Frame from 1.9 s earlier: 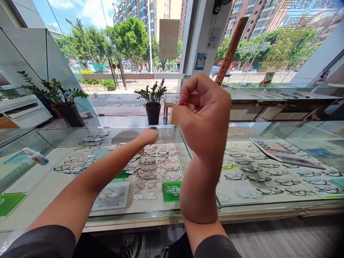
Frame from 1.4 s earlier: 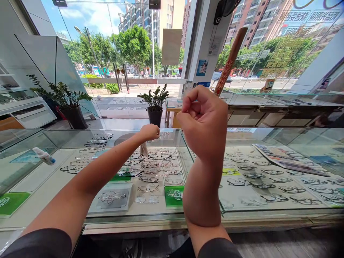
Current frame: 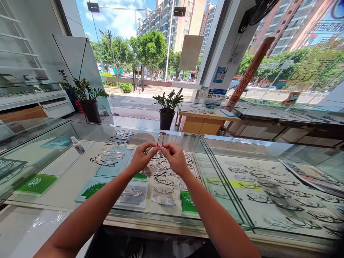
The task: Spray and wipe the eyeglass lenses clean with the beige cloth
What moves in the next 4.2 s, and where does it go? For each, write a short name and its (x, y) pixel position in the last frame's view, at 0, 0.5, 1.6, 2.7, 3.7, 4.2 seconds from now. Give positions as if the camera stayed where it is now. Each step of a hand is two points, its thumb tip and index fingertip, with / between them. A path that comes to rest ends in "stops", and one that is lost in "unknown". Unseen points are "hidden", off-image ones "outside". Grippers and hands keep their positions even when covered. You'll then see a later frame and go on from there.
thin metal-framed eyeglasses: (160, 142) (161, 142) (159, 144) (162, 144) (146, 137) (157, 142)
left hand: (161, 148)/(158, 149) (160, 150)/(160, 150) (157, 147)/(158, 149) (161, 151)/(159, 155) (146, 139)/(148, 140) (156, 146)/(156, 148)
right hand: (160, 148)/(161, 151) (160, 148)/(161, 151) (164, 145)/(163, 147) (163, 147)/(167, 141) (169, 150)/(168, 145) (153, 154)/(154, 146)

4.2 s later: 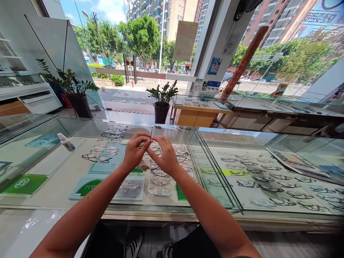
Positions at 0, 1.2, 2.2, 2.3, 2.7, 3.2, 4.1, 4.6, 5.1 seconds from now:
thin metal-framed eyeglasses: (152, 136) (162, 135) (161, 137) (162, 137) (166, 133) (159, 135) (151, 146) (159, 136) (159, 137)
small white spray bottle: (67, 143) (67, 143) (65, 141) (66, 141) (62, 130) (133, 140) (139, 146) (154, 148) (105, 128)
left hand: (150, 140)/(151, 143) (132, 149)/(135, 149) (75, 143)/(63, 140) (75, 144)/(66, 140) (73, 131)/(66, 127) (125, 123)/(136, 142) (143, 132)/(142, 150) (154, 145)/(145, 159) (101, 118)/(106, 124)
right hand: (148, 149)/(149, 140) (156, 141)/(155, 136) (158, 140)/(156, 136) (158, 140)/(156, 137) (162, 136)/(160, 133) (158, 140)/(155, 140) (152, 147)/(148, 151) (158, 139)/(153, 141) (162, 137)/(157, 139)

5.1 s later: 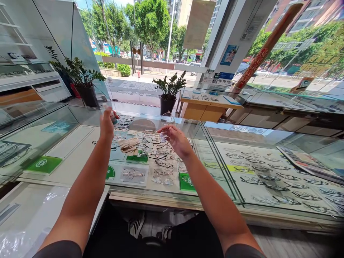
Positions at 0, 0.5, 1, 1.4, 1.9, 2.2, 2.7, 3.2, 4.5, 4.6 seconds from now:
small white spray bottle: (113, 117) (81, 121) (80, 126) (79, 126) (81, 127) (83, 129) stops
beige cloth: (130, 145) (130, 145) (130, 145) (130, 145) (130, 145) (130, 145) (129, 148) (131, 138) (159, 146) (158, 146)
left hand: (109, 108)/(114, 113) (89, 120)/(83, 121) (88, 121)/(82, 125) (87, 124)/(79, 126) (89, 116)/(56, 109) (127, 116)/(125, 117) (133, 148)/(135, 141) (132, 125)/(132, 125) (160, 132)/(163, 136) (161, 133)/(165, 137)

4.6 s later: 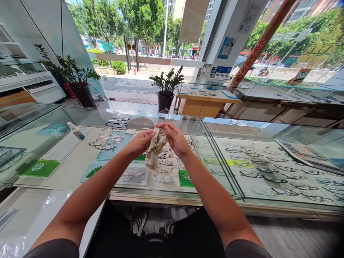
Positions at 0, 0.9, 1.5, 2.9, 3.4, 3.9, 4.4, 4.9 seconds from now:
left hand: (159, 132)/(163, 135) (164, 140)/(163, 141) (163, 135)/(160, 137) (161, 132)/(162, 137) (163, 143)/(163, 142) (165, 139)/(161, 139) (161, 138)/(163, 143) (165, 143)/(163, 141)
right hand: (164, 126)/(159, 127) (163, 128)/(159, 128) (161, 130)/(155, 129) (161, 128)/(155, 132) (163, 127)/(161, 132) stops

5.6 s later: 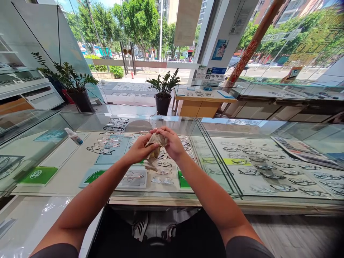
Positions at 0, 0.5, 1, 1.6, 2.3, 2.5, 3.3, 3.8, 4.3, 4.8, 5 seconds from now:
thin metal-framed eyeglasses: (158, 128) (157, 129) (158, 124) (157, 131) (155, 134) (155, 135) (156, 134) (153, 135) (155, 134) (151, 136) (151, 133)
beige cloth: (154, 150) (152, 151) (149, 145) (145, 141) (147, 143) (148, 143) (147, 144) (146, 145) (148, 144) (145, 144) (137, 141)
left hand: (160, 144)/(161, 140) (158, 137)/(157, 141) (146, 127)/(150, 135) (139, 123)/(147, 131) (149, 132)/(151, 134) (153, 137)/(153, 133) (147, 131)/(150, 132) (153, 135)/(147, 135) (151, 132)/(150, 130) (143, 124)/(144, 135) (132, 118)/(134, 125)
right hand: (159, 130)/(160, 133) (156, 132)/(155, 135) (162, 127)/(162, 131) (157, 133)/(158, 136) (155, 137)/(156, 140) (155, 137)/(156, 141) (155, 137)/(157, 140) (150, 141)/(153, 145) (154, 136)/(156, 140) (150, 139)/(152, 143) (159, 133)/(159, 136)

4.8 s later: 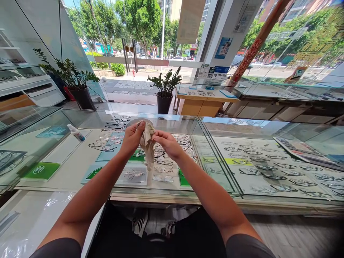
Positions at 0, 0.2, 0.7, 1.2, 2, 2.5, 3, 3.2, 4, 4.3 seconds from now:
thin metal-framed eyeglasses: (153, 134) (153, 131) (167, 122) (170, 123) (163, 137) (165, 126) (170, 78) (171, 79) (169, 81) (166, 84)
beige cloth: (148, 141) (140, 138) (126, 141) (131, 151) stops
left hand: (145, 122)/(146, 132) (135, 115)/(136, 123) (127, 118)/(130, 119) (139, 126)/(139, 128) (161, 141)/(158, 128) (162, 132)/(156, 115) (165, 95)/(142, 58) (164, 94)/(143, 60) (161, 91)/(149, 66) (167, 91)/(149, 69)
right hand: (152, 137)/(154, 140) (161, 130)/(161, 134) (173, 123)/(172, 128) (179, 121)/(178, 126) (167, 137)/(168, 141) (179, 113)/(174, 122) (185, 103)/(201, 64) (186, 99)/(201, 65) (187, 93)/(194, 70) (186, 91)/(190, 74)

